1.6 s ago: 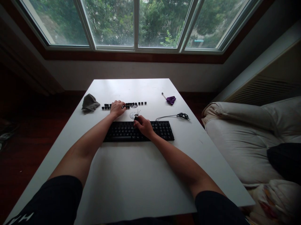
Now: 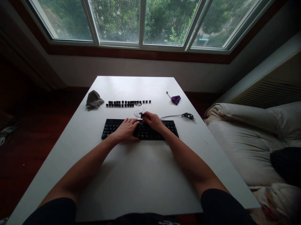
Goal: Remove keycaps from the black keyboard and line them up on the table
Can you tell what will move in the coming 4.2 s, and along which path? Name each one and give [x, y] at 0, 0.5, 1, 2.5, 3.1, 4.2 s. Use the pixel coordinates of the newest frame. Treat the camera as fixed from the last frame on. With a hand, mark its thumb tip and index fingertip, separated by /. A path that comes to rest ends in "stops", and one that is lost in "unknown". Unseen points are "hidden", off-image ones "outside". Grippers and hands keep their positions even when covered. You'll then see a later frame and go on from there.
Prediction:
left hand: [139, 140]/[141, 124] [137, 140]/[138, 124] [139, 130]/[139, 124] [138, 127]/[139, 123] stops

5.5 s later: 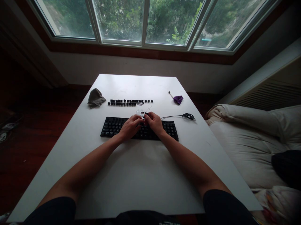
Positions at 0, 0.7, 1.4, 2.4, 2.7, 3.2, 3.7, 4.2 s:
black keycap: [143, 121] [139, 119] [139, 103] stops
left hand: [140, 126]/[145, 123] [139, 121]/[141, 118] [139, 105]/[141, 103] [139, 104]/[140, 103] [139, 104]/[139, 103] [140, 105]/[140, 104] [140, 105]/[140, 103] [138, 107]/[138, 107]

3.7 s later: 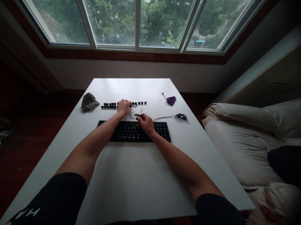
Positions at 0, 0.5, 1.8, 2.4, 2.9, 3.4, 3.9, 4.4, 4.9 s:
black keycap: hidden hidden hidden hidden [136, 121] [135, 120] [136, 120] [136, 119] [129, 110]
left hand: [132, 107]/[132, 106] [129, 110]/[129, 109] [130, 125]/[130, 125] [134, 126]/[135, 125] [136, 123]/[136, 122] [135, 123]/[137, 118] [135, 124]/[138, 120] [136, 123]/[139, 121] [130, 113]/[132, 110]
right hand: [138, 116]/[139, 120] [137, 117]/[139, 119] [135, 123]/[134, 123] [135, 122]/[135, 122] [138, 117]/[139, 118] [138, 115]/[140, 117] stops

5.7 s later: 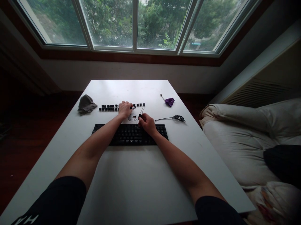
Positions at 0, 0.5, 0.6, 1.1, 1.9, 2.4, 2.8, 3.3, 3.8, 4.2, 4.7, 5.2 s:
black wire keycap puller: [140, 116] [140, 116] [140, 116] [140, 116] [140, 116] [140, 116] [141, 116] [140, 114] [141, 114] [142, 114] [143, 114] [144, 121]
left hand: [132, 109]/[133, 108] [132, 109]/[133, 108] [132, 109]/[132, 108] [131, 108]/[132, 107] [132, 109]/[133, 108] [132, 109]/[133, 107] [135, 109]/[135, 108] [135, 123]/[136, 124] [136, 128]/[137, 127] [136, 129]/[136, 128] stops
right hand: [139, 118]/[141, 120] [139, 118]/[141, 120] [139, 118]/[141, 120] [139, 118]/[140, 120] [139, 118]/[140, 120] [139, 118]/[140, 120] [140, 118]/[141, 119] [140, 116]/[141, 117] [142, 115]/[143, 112] [144, 114]/[141, 112] [147, 112]/[147, 112] [143, 117]/[143, 121]

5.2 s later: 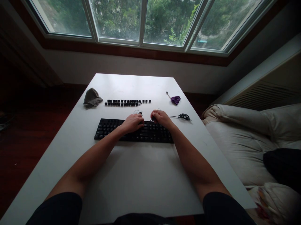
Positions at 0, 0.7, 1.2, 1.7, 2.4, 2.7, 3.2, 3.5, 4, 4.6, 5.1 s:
black wire keycap puller: [153, 117] [153, 117] [151, 119] [150, 119] [146, 122] [147, 118] [148, 118] [148, 117] [146, 120] [146, 119] [148, 117]
right hand: [152, 114]/[152, 118] [152, 113]/[151, 116] [150, 115]/[150, 117] [148, 117]/[148, 119] [144, 124]/[144, 123] [146, 118]/[145, 119] [146, 116]/[146, 119] [146, 116]/[146, 118] [146, 121]/[145, 120] [146, 121]/[146, 119] [147, 116]/[147, 117]

